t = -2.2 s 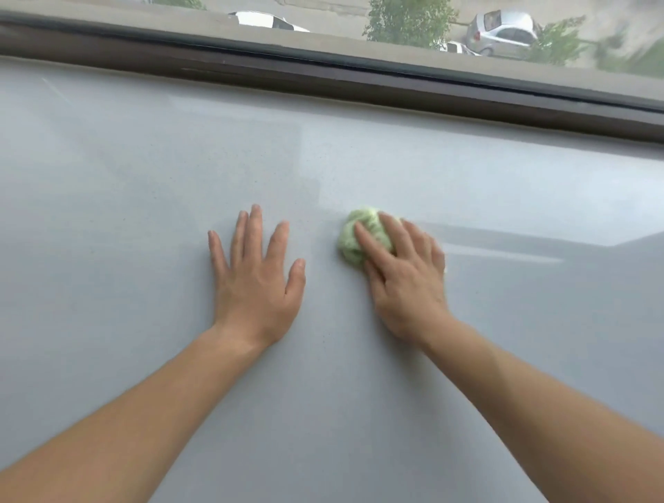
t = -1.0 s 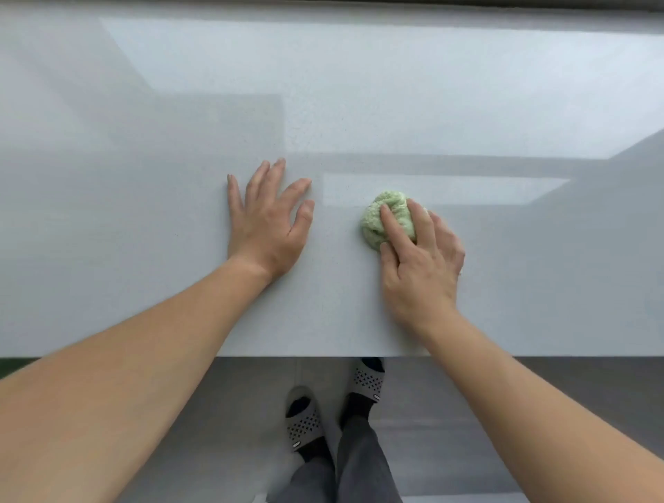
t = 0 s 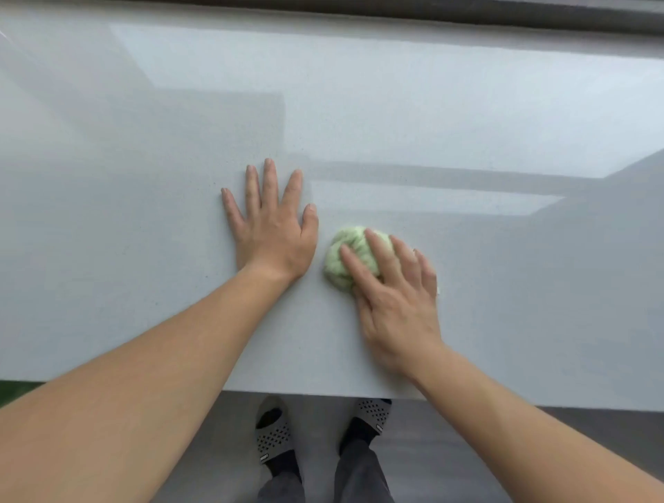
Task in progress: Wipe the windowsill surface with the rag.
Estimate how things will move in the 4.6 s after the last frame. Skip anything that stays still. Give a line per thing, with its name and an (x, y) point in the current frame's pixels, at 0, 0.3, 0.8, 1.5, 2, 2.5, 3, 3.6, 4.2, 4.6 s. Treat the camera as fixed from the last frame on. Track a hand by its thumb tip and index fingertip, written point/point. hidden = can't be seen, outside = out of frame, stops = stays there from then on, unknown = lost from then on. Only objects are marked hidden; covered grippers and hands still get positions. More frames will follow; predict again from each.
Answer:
light green rag: (358, 257) (428, 132) (408, 95) (384, 43) (466, 50) (494, 82) (490, 146) (459, 283) (527, 308) (537, 317)
left hand: (309, 206)/(293, 169) (311, 206)/(293, 169) (328, 161)/(309, 138) (353, 141)/(330, 109) (353, 139)/(330, 105) (355, 140)/(331, 106) (401, 249)/(377, 215) (409, 257)/(390, 221) (412, 265)/(400, 231) (462, 253)/(443, 213)
right hand: (363, 287)/(350, 247) (428, 157)/(428, 121) (404, 125)/(403, 88) (389, 59)/(379, 34) (466, 67)/(463, 41) (493, 102)/(492, 72) (490, 173)/(486, 138) (464, 311)/(449, 273) (531, 335)/(519, 297) (547, 344)/(532, 303)

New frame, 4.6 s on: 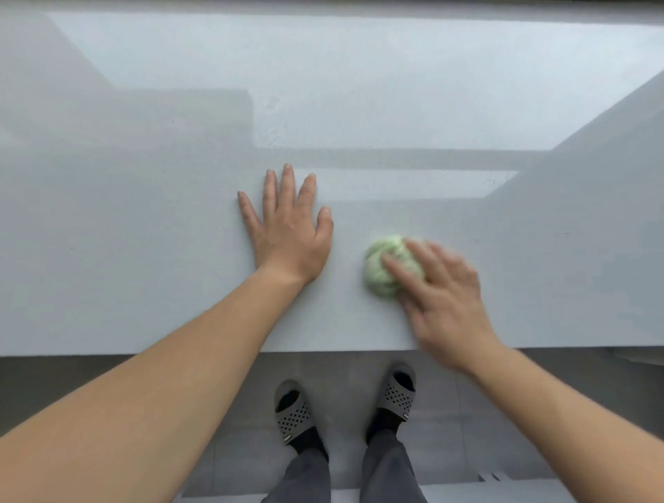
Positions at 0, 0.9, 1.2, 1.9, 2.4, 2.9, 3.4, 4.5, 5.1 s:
light green rag: (394, 267) (393, 136) (378, 103) (399, 2) (460, 5) (455, 39) (444, 107) (469, 229) (520, 261)
left hand: (322, 210)/(307, 174) (330, 210)/(310, 172) (324, 151)/(303, 126) (347, 92)/(328, 62) (348, 94)/(328, 64) (348, 93)/(328, 64) (347, 93)/(328, 66) (414, 208)/(391, 177) (415, 217)/(399, 191)
right hand: (404, 291)/(389, 254) (403, 162)/(387, 130) (389, 127)/(372, 93) (400, 21)/outside (459, 20)/outside (452, 62)/(454, 31) (447, 132)/(442, 101) (480, 255)/(461, 221) (520, 286)/(518, 248)

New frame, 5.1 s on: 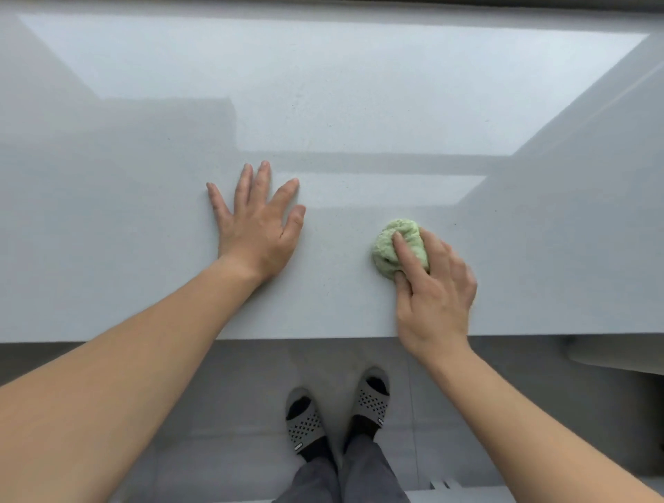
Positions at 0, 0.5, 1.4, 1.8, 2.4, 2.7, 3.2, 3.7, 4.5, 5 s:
light green rag: (402, 249) (439, 209) (418, 102) (429, 41) (364, 22) (470, 10) (467, 40) (460, 125) (496, 176) (490, 267)
left hand: (296, 206)/(291, 182) (354, 201)/(335, 167) (360, 153)/(339, 127) (368, 107)/(347, 74) (369, 109)/(346, 77) (368, 110)/(344, 79) (370, 107)/(346, 74) (386, 122)/(365, 109) (424, 201)/(401, 167) (425, 202)/(408, 176)
right hand: (402, 275)/(399, 237) (433, 235)/(437, 197) (421, 129)/(412, 95) (427, 58)/(424, 33) (366, 32)/(354, 15) (471, 18)/(469, 1) (465, 57)/(465, 35) (467, 151)/(456, 120) (496, 205)/(490, 169) (495, 297)/(484, 256)

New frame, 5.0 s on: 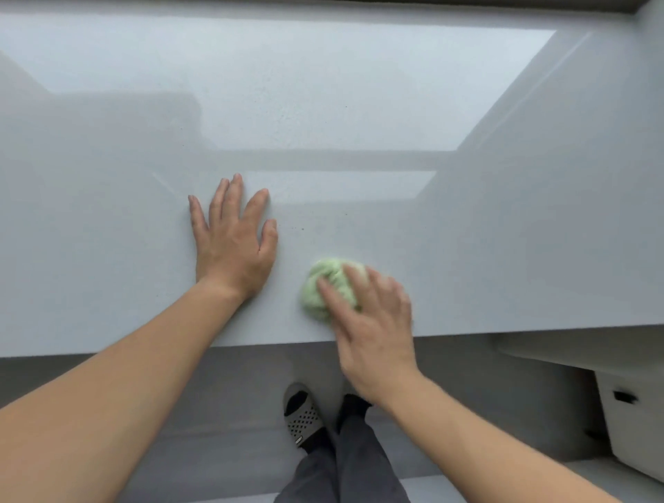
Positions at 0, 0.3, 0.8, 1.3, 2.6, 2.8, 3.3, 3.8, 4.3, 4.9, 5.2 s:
light green rag: (335, 288) (417, 240) (426, 167) (398, 116) (440, 18) (417, 48) (470, 67) (481, 100) (483, 152) (467, 294) (506, 262)
left hand: (269, 221)/(261, 193) (283, 224)/(274, 193) (333, 190)/(319, 159) (338, 194)/(321, 160) (350, 119)/(327, 87) (351, 118)/(328, 85) (351, 116)/(327, 85) (363, 130)/(338, 105) (410, 237)/(385, 202) (417, 236)/(395, 203) (442, 262)/(423, 228)
right hand: (341, 319)/(327, 278) (416, 263)/(414, 228) (425, 191)/(424, 156) (398, 141)/(392, 107) (442, 29)/(437, 8) (424, 63)/(412, 41) (474, 81)/(464, 59) (482, 119)/(476, 93) (486, 173)/(477, 145) (473, 318)/(460, 284) (510, 285)/(506, 249)

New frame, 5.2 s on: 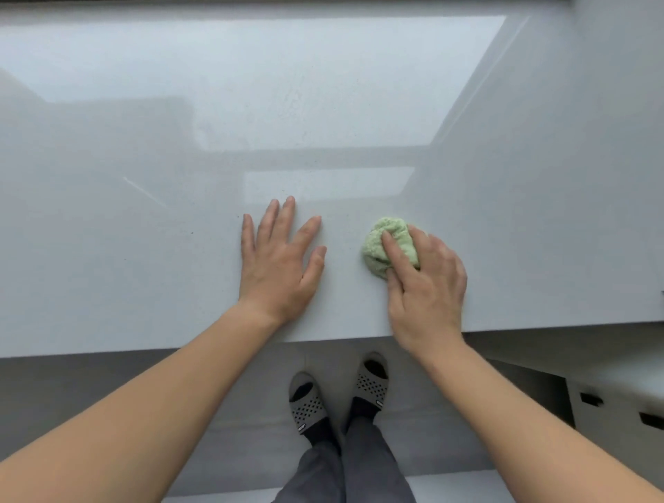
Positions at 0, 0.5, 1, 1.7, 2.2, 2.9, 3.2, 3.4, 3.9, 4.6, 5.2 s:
light green rag: (391, 247) (415, 269) (404, 205) (409, 70) (376, 29) (448, 1) (452, 22) (447, 35) (451, 108) (515, 134) (522, 256)
left hand: (319, 247)/(312, 215) (332, 239)/(323, 218) (351, 195)/(335, 161) (344, 166)/(332, 151) (346, 98)/(327, 68) (348, 100)/(328, 71) (348, 99)/(328, 68) (349, 99)/(328, 68) (354, 99)/(329, 72) (417, 196)/(395, 161) (424, 197)/(400, 160)
right hand: (394, 270)/(391, 234) (418, 295)/(412, 257) (413, 230)/(396, 197) (415, 92)/(405, 61) (379, 52)/(371, 22) (451, 10)/outside (458, 34)/(448, 13) (447, 51)/(445, 26) (459, 129)/(446, 103) (521, 155)/(513, 124) (523, 286)/(518, 243)

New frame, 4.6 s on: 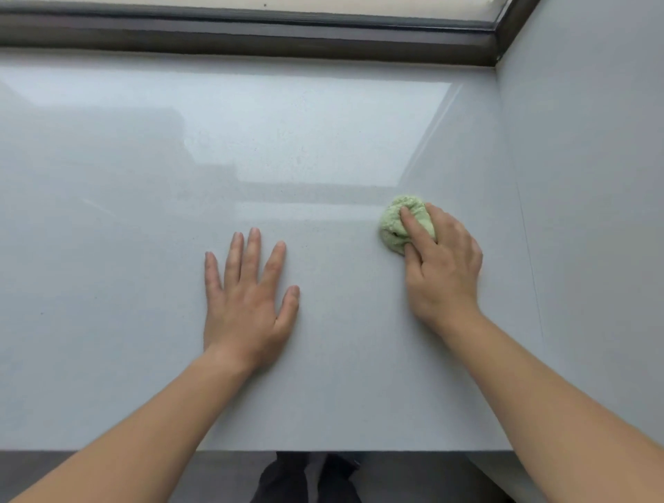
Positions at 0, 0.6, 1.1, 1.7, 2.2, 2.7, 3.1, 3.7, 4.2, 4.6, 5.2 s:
light green rag: (407, 223) (394, 365) (428, 378) (465, 198) (469, 153) (429, 103) (469, 83) (501, 165) (512, 307) (504, 284) (372, 415)
left hand: (291, 288)/(276, 243) (296, 290)/(279, 245) (336, 276)/(326, 237) (349, 280)/(336, 238) (350, 246)/(338, 217) (374, 169)/(364, 133) (380, 168)/(369, 131) (379, 167)/(369, 130) (379, 240)/(375, 213) (372, 380)/(363, 332) (260, 410)/(263, 373)
right hand: (412, 247)/(406, 212) (395, 399)/(389, 352) (431, 414)/(422, 368) (463, 224)/(467, 189) (459, 173)/(471, 141) (426, 123)/(428, 93) (470, 99)/(472, 72) (492, 187)/(505, 160) (510, 337)/(517, 298) (501, 316)/(509, 274) (365, 446)/(363, 403)

